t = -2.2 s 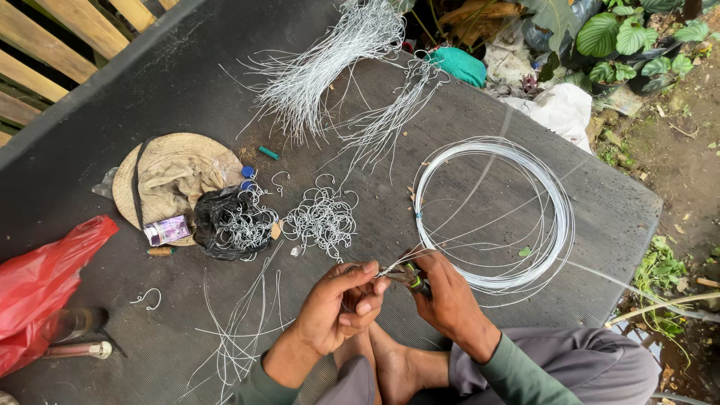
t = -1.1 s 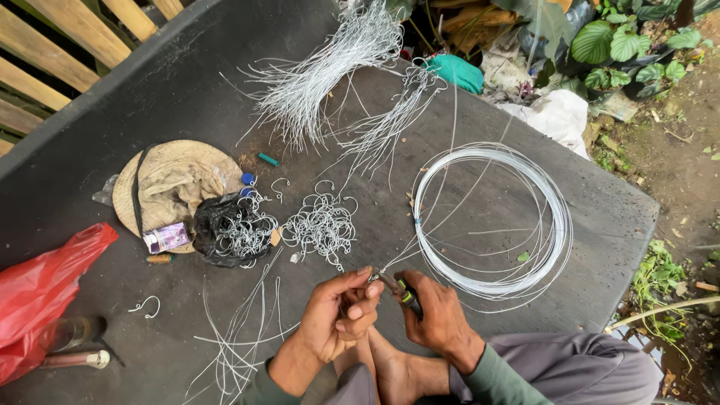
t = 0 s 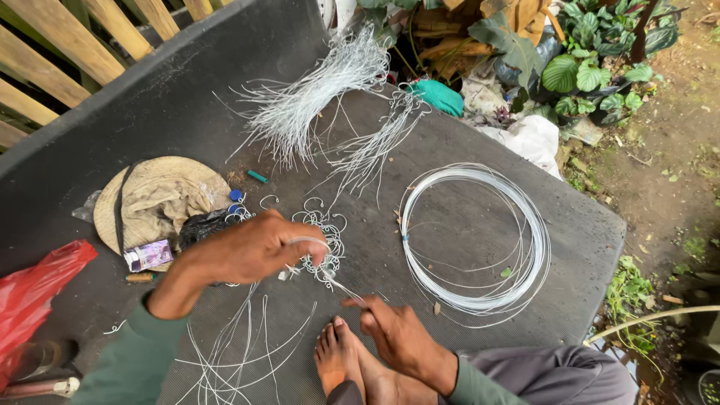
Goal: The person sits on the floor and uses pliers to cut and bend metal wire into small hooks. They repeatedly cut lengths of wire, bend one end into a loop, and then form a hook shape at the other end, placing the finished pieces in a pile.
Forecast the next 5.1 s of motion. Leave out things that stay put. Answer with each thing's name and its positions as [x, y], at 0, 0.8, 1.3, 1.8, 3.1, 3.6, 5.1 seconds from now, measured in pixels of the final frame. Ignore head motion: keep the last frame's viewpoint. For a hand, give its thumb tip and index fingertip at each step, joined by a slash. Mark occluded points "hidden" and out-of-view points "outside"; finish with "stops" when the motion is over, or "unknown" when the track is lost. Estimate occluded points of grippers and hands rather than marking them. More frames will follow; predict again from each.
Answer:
wire hanger with hook and long strands: [328, 276] [432, 143] [400, 113] hidden hidden hidden hidden
left hand: [321, 253]/[317, 268] [305, 247]/[308, 243] [303, 249]/[301, 247] [304, 246]/[303, 239] [303, 258]/[306, 254] [305, 256]/[308, 253] [367, 295]/[375, 293]
right hand: [358, 317]/[346, 299] [420, 169]/[410, 178] [384, 145]/[390, 141] [373, 199]/[376, 191] [460, 182]/[457, 178] [383, 162]/[389, 161] [382, 312]/[374, 322]

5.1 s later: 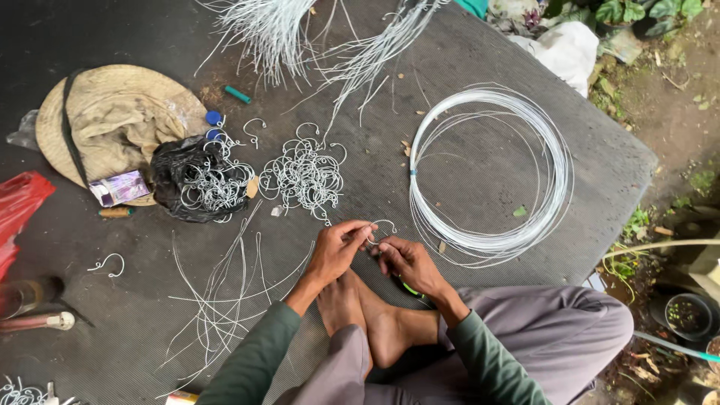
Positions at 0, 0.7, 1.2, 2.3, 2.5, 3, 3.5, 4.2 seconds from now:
small wire hook: [382, 228] [555, 165] [460, 123] [444, 106] [444, 98] [437, 174] [449, 191] [449, 175]
left hand: [367, 226]/[375, 223] [365, 230]/[370, 226] [380, 215]/[384, 211] [414, 188]/[414, 176] stops
right hand: [383, 244]/[373, 253] [514, 176]/[539, 171] [456, 142]/[464, 135] [452, 110]/[448, 107] [453, 115]/[447, 99] [428, 190]/[438, 184] [437, 209]/[447, 208] [438, 193]/[446, 190]

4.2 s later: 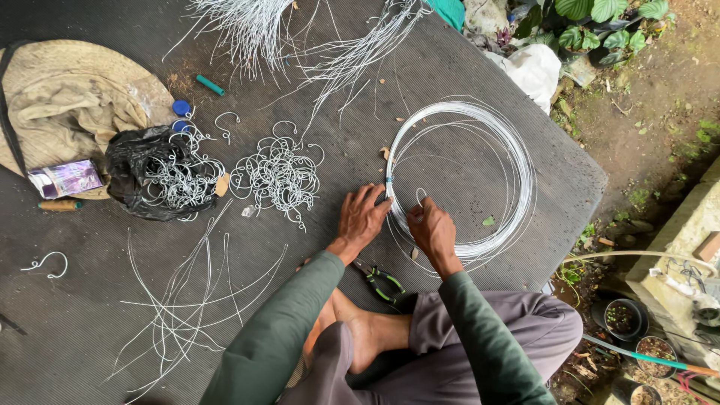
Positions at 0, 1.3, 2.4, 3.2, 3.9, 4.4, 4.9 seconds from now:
small wire hook: [421, 197] [428, 207] hidden [406, 272] [427, 213] [430, 235] [428, 236]
long thin wire strand: hidden hidden hidden [317, 246] [388, 300] [390, 314] [391, 312]
left hand: [386, 209]/[390, 199] [382, 208]/[386, 197] [392, 231]/[402, 217] [208, 168]/[231, 163] [325, 229]/[337, 216] [327, 237]/[343, 226] [324, 236]/[338, 226]
right hand: [409, 214]/[417, 211] [423, 223]/[432, 219] [510, 290]/[520, 295] [407, 288]/[410, 280] [430, 229]/[417, 232] [432, 257]/[433, 251] [432, 262]/[434, 254]

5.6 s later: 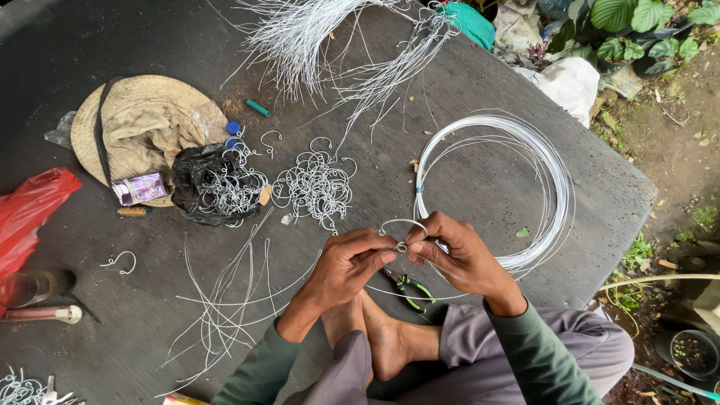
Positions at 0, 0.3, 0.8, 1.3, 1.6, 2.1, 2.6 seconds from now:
small wire hook: [402, 231] [399, 228] [396, 223] [397, 236] [416, 231] [378, 249] [440, 218]
long thin wire strand: [428, 298] [426, 311] [425, 311] [421, 329] [425, 340] [419, 337] [439, 322]
left hand: [393, 257]/[395, 248] [391, 252]/[394, 245] [383, 241]/[389, 230] [398, 253]/[405, 246] [409, 259]/[412, 249] [382, 284]/[383, 258] [286, 267]/[286, 265]
right hand: [413, 248]/[414, 244] [409, 247]/[410, 243] [416, 246]/[413, 235] [403, 268]/[415, 238] [417, 254]/[405, 232] [394, 258]/[381, 245] [451, 231]/[427, 225]

